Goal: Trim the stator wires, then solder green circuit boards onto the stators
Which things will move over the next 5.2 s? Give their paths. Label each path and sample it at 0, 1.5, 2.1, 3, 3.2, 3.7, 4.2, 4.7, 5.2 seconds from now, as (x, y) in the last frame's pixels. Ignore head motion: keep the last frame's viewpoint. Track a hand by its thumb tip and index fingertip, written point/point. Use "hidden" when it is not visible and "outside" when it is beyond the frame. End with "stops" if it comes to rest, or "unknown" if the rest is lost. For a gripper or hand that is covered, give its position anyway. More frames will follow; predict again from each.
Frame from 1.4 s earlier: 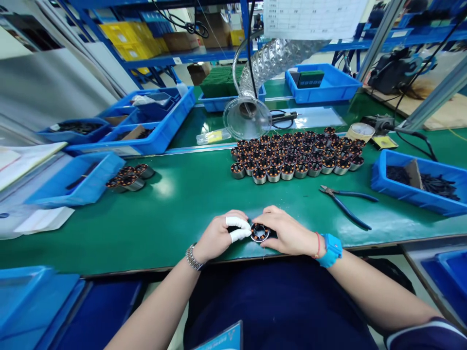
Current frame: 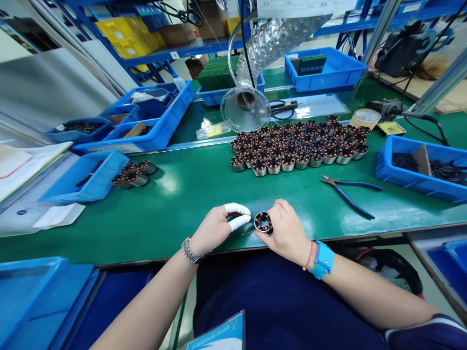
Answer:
blue-handled cutting pliers: (347, 192) (347, 192) (347, 192) (345, 190) (349, 183) (301, 208) (300, 208) (304, 206) (288, 208)
left hand: (251, 219)/(250, 219) (266, 235)/(256, 210) (267, 223)/(270, 207) (266, 224)/(261, 203) (272, 214)/(270, 202) (277, 205)/(276, 206) (277, 205)/(276, 206) (267, 209)/(265, 204) (265, 205)/(265, 205)
right hand: (256, 232)/(267, 222) (273, 227)/(271, 212) (272, 205)/(270, 212) (340, 195)/(347, 178) (348, 190)/(349, 176) (303, 218)/(301, 199) (302, 219)/(299, 202) (306, 215)/(304, 197) (291, 217)/(288, 199)

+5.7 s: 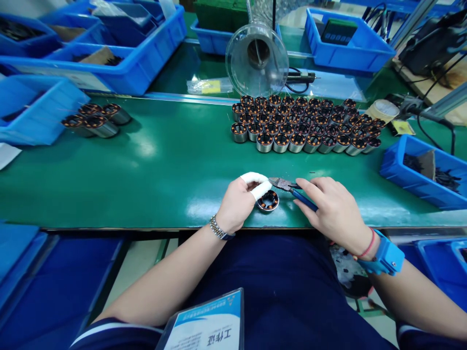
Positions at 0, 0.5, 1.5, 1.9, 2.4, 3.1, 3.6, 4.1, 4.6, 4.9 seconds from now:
copper-wound stator: (268, 200) (269, 201) (268, 201) (267, 201) (267, 201) (257, 184) (243, 147) (249, 142) stops
blue-handled cutting pliers: (296, 192) (304, 188) (288, 198) (288, 198) (313, 195) (346, 188) (361, 179) stops
copper-wound stator: (103, 126) (103, 126) (103, 126) (103, 126) (103, 126) (103, 126) (103, 126) (103, 126) (145, 160) (167, 177)
left hand: (272, 184)/(270, 186) (273, 189)/(270, 184) (265, 190)/(263, 191) (266, 190)/(262, 192) (273, 214)/(268, 191) (248, 197)/(268, 196) (255, 154)/(243, 141) (192, 140)/(179, 129) unknown
right hand: (299, 202)/(297, 184) (305, 199)/(306, 180) (291, 207)/(289, 188) (291, 209)/(289, 191) (318, 204)/(313, 186) (349, 196)/(348, 179) (316, 172)/(313, 177) (325, 182)/(326, 181) (318, 199)/(319, 189) (315, 197)/(313, 193)

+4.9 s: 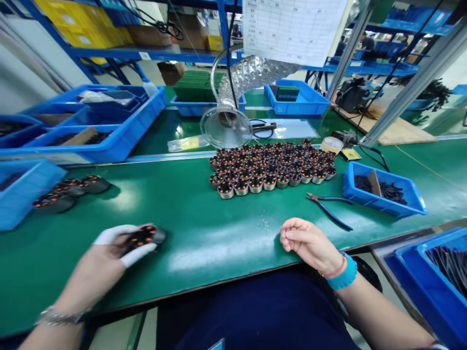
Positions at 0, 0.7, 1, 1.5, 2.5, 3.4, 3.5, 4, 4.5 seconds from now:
copper-wound stator: (147, 237) (244, 256) (246, 259) (246, 258) (246, 258) (246, 258) (247, 259) (247, 259) (243, 270)
left hand: (159, 240)/(148, 230) (251, 272)/(246, 243) (253, 276)/(247, 246) (253, 276)/(252, 241) (253, 275)/(252, 240) (253, 275)/(251, 238) (253, 275)/(249, 237) (252, 276)/(247, 240) (245, 300)/(249, 256)
right hand: (287, 234)/(286, 230) (256, 249)/(251, 247) (248, 246)/(245, 245) (256, 228)/(255, 228) (255, 238)/(250, 241) (253, 242)/(250, 245) (254, 240)/(249, 241) (248, 241)/(251, 246) (261, 257)/(252, 250)

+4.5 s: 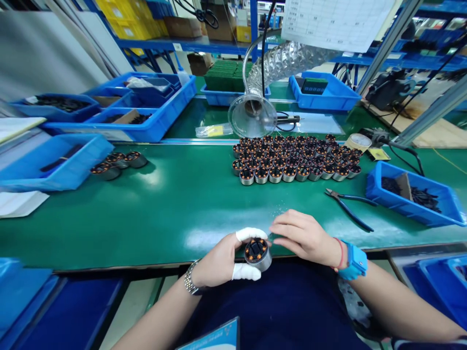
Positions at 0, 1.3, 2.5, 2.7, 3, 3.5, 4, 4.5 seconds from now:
copper-wound stator: (258, 253) (255, 234) (259, 234) (258, 232) (258, 232) (261, 232) stops
left hand: (261, 278)/(266, 240) (258, 252)/(263, 221) (235, 228)/(236, 221) (247, 239)/(249, 236) (228, 221)/(231, 222) (250, 239)/(253, 239) (246, 232)/(247, 237) (252, 238)/(248, 223)
right hand: (279, 242)/(270, 234) (273, 246)/(264, 230) (257, 249)/(257, 225) (258, 246)/(254, 224) (257, 245)/(256, 225) (256, 245)/(260, 227) (257, 242)/(261, 231) (261, 242)/(267, 223)

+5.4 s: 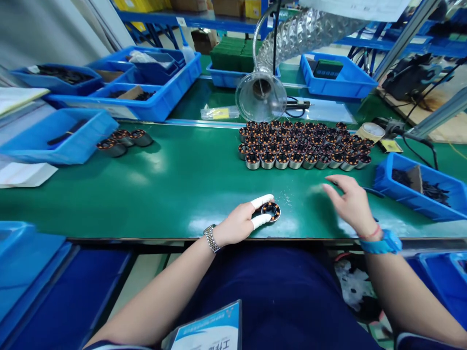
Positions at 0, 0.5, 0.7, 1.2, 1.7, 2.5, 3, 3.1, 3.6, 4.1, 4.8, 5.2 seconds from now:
blue-handled cutting pliers: (365, 193) (354, 191) (321, 202) (305, 204) (303, 203) (311, 201) (296, 204) (294, 203) (294, 204) (305, 200) (286, 207) (285, 207)
left hand: (271, 218)/(275, 197) (282, 200)/(279, 194) (284, 199)/(281, 198) (285, 200)/(282, 200) (284, 200)/(282, 201) (276, 204)/(273, 195) (276, 199)/(275, 197) (276, 198)/(275, 197) (276, 199)/(274, 197) (272, 206)/(269, 193) (268, 202)/(266, 202) (267, 201)/(267, 202)
right hand: (325, 188)/(325, 181) (348, 196)/(351, 185) (319, 212)/(319, 194) (303, 214)/(303, 197) (303, 215)/(302, 198) (310, 211)/(311, 195) (299, 213)/(299, 194) (297, 212)/(297, 194) (298, 212)/(298, 196) (306, 209)/(307, 193) (288, 216)/(289, 199) (287, 217)/(287, 201)

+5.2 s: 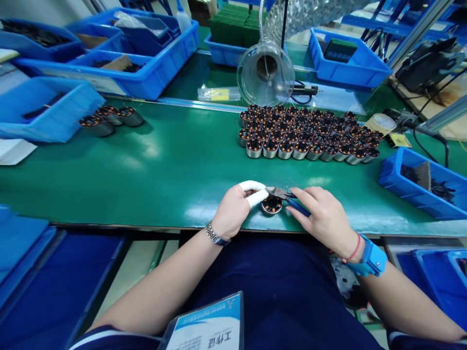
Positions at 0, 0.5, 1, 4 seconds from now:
blue-handled cutting pliers: (292, 199) (318, 199) (342, 190) (341, 189)
copper-wound stator: (271, 204) (270, 204) (260, 192) hidden
left hand: (270, 193)/(269, 193) (276, 218)/(270, 194) (252, 204)/(270, 204) (174, 167)/(185, 164)
right hand: (290, 210)/(291, 193) (320, 209)/(318, 190) (339, 198)/(340, 183) (329, 297)/(312, 284)

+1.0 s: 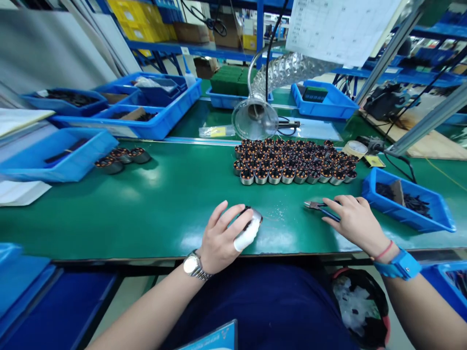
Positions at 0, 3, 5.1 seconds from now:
copper-wound stator: hidden (184, 192) (215, 237)
copper-wound stator: hidden (172, 180) (181, 207)
left hand: (244, 228)/(260, 227) (174, 198)/(184, 194) (216, 249)/(213, 245)
right hand: (325, 217)/(324, 202) (309, 310)/(298, 302) (380, 187)/(386, 185)

